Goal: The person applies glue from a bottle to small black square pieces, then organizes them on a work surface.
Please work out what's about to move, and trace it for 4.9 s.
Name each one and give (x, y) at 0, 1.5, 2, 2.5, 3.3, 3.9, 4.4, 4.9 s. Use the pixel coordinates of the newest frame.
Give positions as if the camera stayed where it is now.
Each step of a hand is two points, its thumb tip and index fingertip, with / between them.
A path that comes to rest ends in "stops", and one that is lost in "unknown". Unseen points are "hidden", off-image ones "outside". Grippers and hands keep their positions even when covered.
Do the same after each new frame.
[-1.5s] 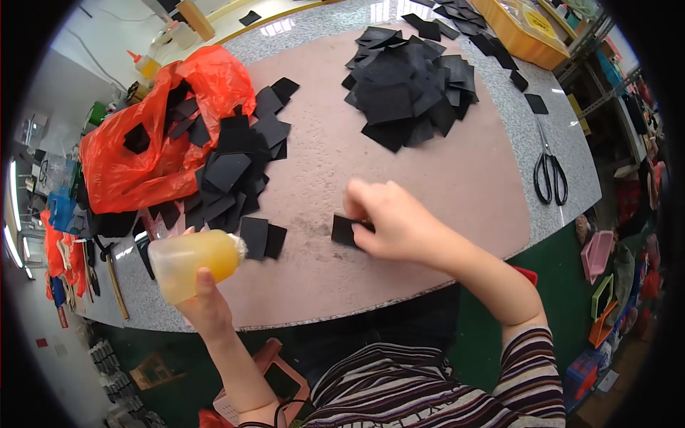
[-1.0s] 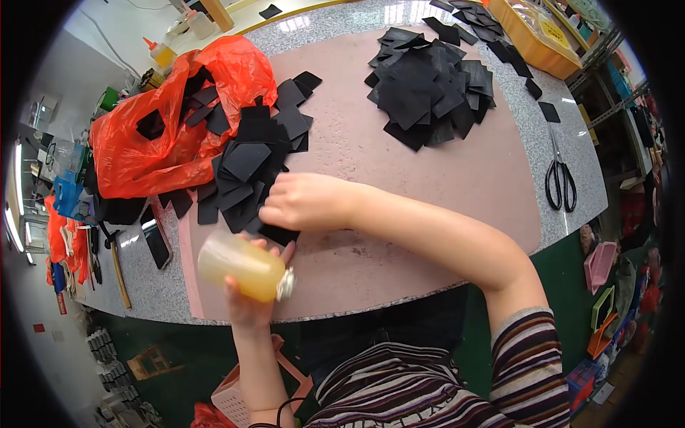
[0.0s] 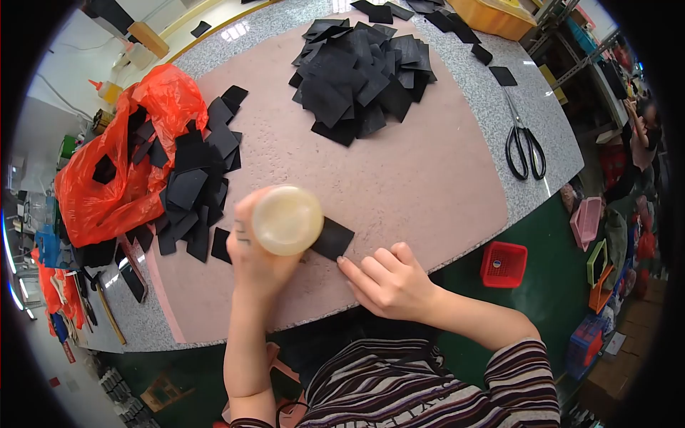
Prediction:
glue bottle with yellow liquid: (287, 220) (240, 244) (292, 221) (198, 247) (179, 291) (250, 227) (258, 220) (176, 249)
black square piece: (222, 245) (309, 234) (325, 239) (308, 233) (330, 66) stops
black square piece: (223, 141) (223, 141) (223, 141) (223, 141) (223, 141) (223, 141) (223, 141) (290, 227)
left hand: (315, 232)/(271, 199) (214, 248)/(244, 218) (305, 226)/(273, 197) (233, 243)/(180, 222) (182, 298)/(158, 267) (261, 234)/(246, 201) (277, 226)/(243, 196) (207, 243)/(154, 226)
right hand: (355, 283)/(347, 262) (333, 237)/(328, 224) (340, 280)/(334, 258) (322, 235)/(321, 215) (211, 131)/(201, 127) (320, 280)/(315, 256) (327, 273)/(314, 253) (289, 214)/(290, 203)

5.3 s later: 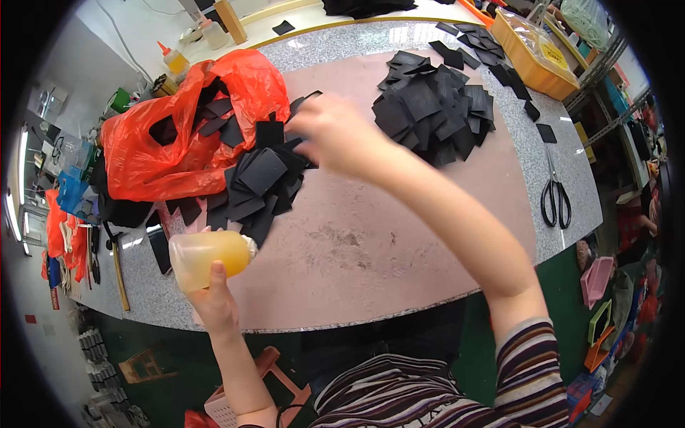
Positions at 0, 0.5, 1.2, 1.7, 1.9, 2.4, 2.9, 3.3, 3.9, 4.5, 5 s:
glue bottle with yellow liquid: (211, 258) (206, 172) (338, 221) (341, 235) (263, 219) (203, 247) (213, 174) (325, 228) (353, 251) (222, 258) (210, 233)
black square piece: hidden (260, 167) (377, 241) (377, 241) (360, 236) (395, 123) stops
black square piece: hidden hidden hidden hidden hidden hidden (268, 171) (384, 243) (397, 246) (365, 193) (385, 98)
left hand: (215, 260)/(188, 236) (183, 172)/(209, 158) (353, 232)/(336, 195) (347, 243)/(334, 207) (297, 223)/(250, 191) (209, 248)/(178, 225) (193, 171)/(212, 159) (308, 223)/(325, 210) (384, 262)/(364, 217) (241, 262)/(194, 232) (189, 244)/(199, 206)
right hand: (303, 149)/(291, 129) (285, 181)/(280, 179) (378, 289)/(381, 265) (381, 282)/(382, 267) (373, 241)/(378, 224) (293, 166)/(279, 152) (299, 189)/(291, 184) (385, 295)/(388, 263) (390, 296)/(393, 272) (371, 190)/(365, 174) (274, 172)/(269, 165)

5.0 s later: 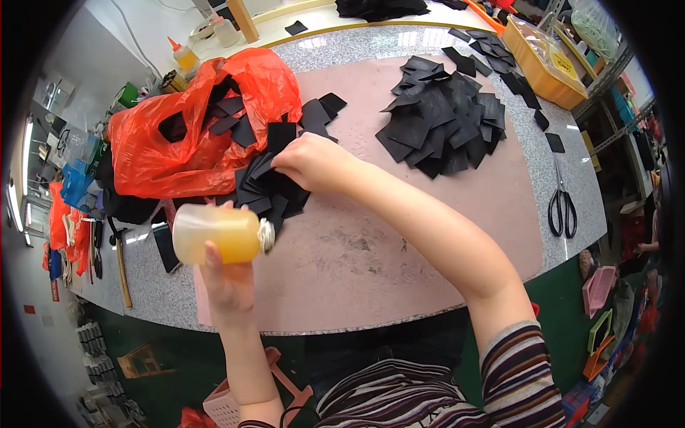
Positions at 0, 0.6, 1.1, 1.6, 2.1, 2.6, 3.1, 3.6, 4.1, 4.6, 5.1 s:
glue bottle with yellow liquid: (221, 234) (345, 226) (380, 221) (289, 227) (241, 260) (242, 202) (337, 220) (325, 231) (242, 233) (220, 247) (229, 210)
black square piece: (268, 167) (397, 234) (401, 241) (389, 239) (413, 134) stops
black square piece: hidden hidden hidden hidden hidden (293, 133) (392, 238) (392, 238) (363, 244) (412, 105) (412, 105)
black square piece: hidden hidden hidden hidden hidden (267, 170) (267, 170) (267, 170) (267, 170) (262, 176) (344, 185)
left hand: (199, 245)/(209, 206) (324, 220)/(344, 204) (389, 228)/(374, 196) (324, 234)/(275, 198) (248, 265)/(217, 230) (221, 196)/(244, 180) (329, 214)/(343, 202) (355, 235)/(329, 199) (270, 233)/(215, 205) (212, 254)/(202, 219) (204, 204)/(235, 186)
right hand: (286, 173)/(281, 167) (393, 275)/(396, 257) (408, 283)/(410, 260) (409, 246)/(413, 228) (306, 171)/(293, 158) (318, 127)/(314, 119) (387, 290)/(391, 271) (387, 288)/(384, 267) (373, 231)/(369, 222) (285, 185)/(268, 171) (365, 209)/(371, 207)

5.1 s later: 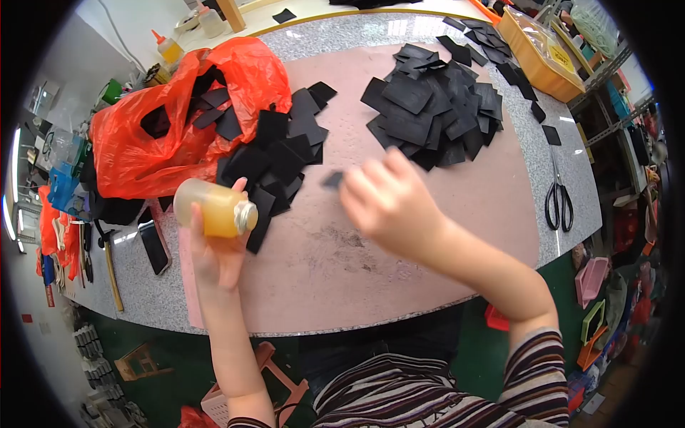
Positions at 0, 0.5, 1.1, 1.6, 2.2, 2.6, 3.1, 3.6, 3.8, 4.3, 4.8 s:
glue bottle with yellow liquid: (215, 209) (349, 223) (345, 230) (248, 274) (245, 288) (269, 280) (229, 254) (284, 217) (354, 236) (384, 238) (286, 243)
heap of black square pieces: (433, 107) (433, 107) (433, 107) (437, 107) (477, 62) (469, 64) stops
black square piece: (336, 180) (396, 242) (396, 242) (425, 128) hidden hidden hidden hidden hidden hidden hidden
black square piece: hidden hidden hidden hidden hidden hidden (339, 194) (390, 244) (394, 253) (449, 120) (449, 120)
left hand: (188, 204)/(220, 184) (357, 228)/(353, 202) (353, 238)/(341, 204) (268, 281)/(224, 242) (257, 300)/(226, 256) (276, 293)/(249, 244) (211, 263)/(220, 223) (254, 218)/(292, 191) (337, 232)/(355, 213) (398, 250)/(387, 216) (321, 247)/(266, 209)
right hand: (359, 205)/(365, 203) (394, 292)/(399, 266) (399, 284)/(404, 272) (432, 144)/(434, 113) (422, 71)/(420, 47) (263, 182)/(245, 171) (354, 213)/(351, 203) (409, 231)/(406, 211) (416, 251)/(420, 232) (413, 297)/(414, 276) (419, 258)/(424, 240)

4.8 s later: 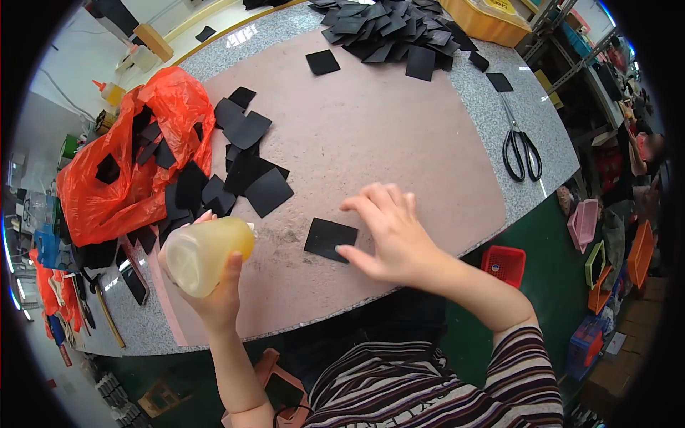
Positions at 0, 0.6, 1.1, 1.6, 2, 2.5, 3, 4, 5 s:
glue bottle with yellow liquid: (209, 254) (188, 182) (278, 223) (324, 244) (208, 248) (202, 264) (257, 222) (205, 240) (259, 233)
black square piece: (269, 193) (265, 196) (336, 229) (336, 229) (328, 234) (322, 90) stops
black square piece: hidden hidden hidden hidden (241, 171) (228, 169) (303, 218) (292, 228) (344, 64)
left hand: (239, 252)/(188, 228) (165, 186)/(185, 166) (275, 222)/(280, 200) (340, 244)/(319, 204) (238, 246)/(187, 224) (224, 265)/(179, 241) (239, 221)/(257, 196) (236, 236)/(182, 213) (242, 234)/(254, 208)
right hand: (349, 242)/(349, 223) (274, 191)/(267, 174) (359, 267)/(358, 250) (364, 270)/(356, 251) (333, 226)/(330, 209) (255, 170)/(245, 167) (328, 225)/(322, 210) (305, 223)/(301, 214) (349, 264)/(334, 247)

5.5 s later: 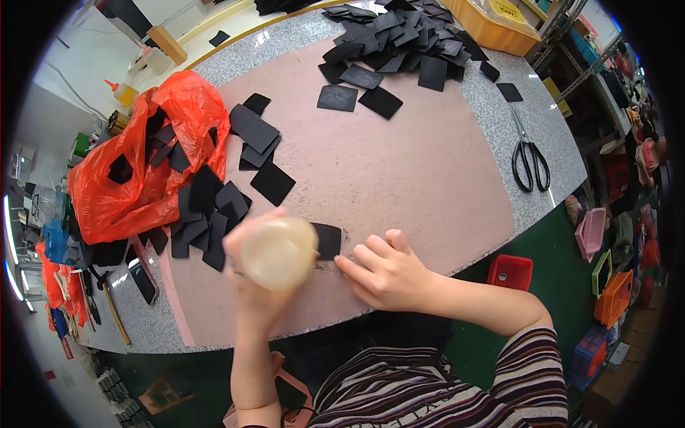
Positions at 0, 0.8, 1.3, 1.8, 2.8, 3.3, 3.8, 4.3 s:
glue bottle with yellow liquid: (279, 253) (214, 269) (202, 272) (267, 222) (224, 273) (244, 239) (256, 223) (221, 255)
black square piece: (254, 127) (254, 127) (303, 238) (352, 74) stops
black square piece: (259, 152) (259, 152) (259, 152) (259, 152) (252, 148) (303, 236) (302, 239) (294, 243)
left hand: (312, 249)/(270, 221) (244, 266)/(196, 246) (219, 269)/(182, 249) (287, 227)/(258, 201) (251, 275)/(200, 249) (217, 239)/(251, 215) (284, 232)/(256, 204) (248, 252)/(195, 230)
right hand: (354, 278)/(346, 262) (297, 134)/(288, 109) (341, 257)/(326, 244) (341, 287)/(334, 264) (278, 156)/(266, 150) (308, 281)/(302, 255) (334, 279)/(328, 260) (309, 243)/(300, 224)

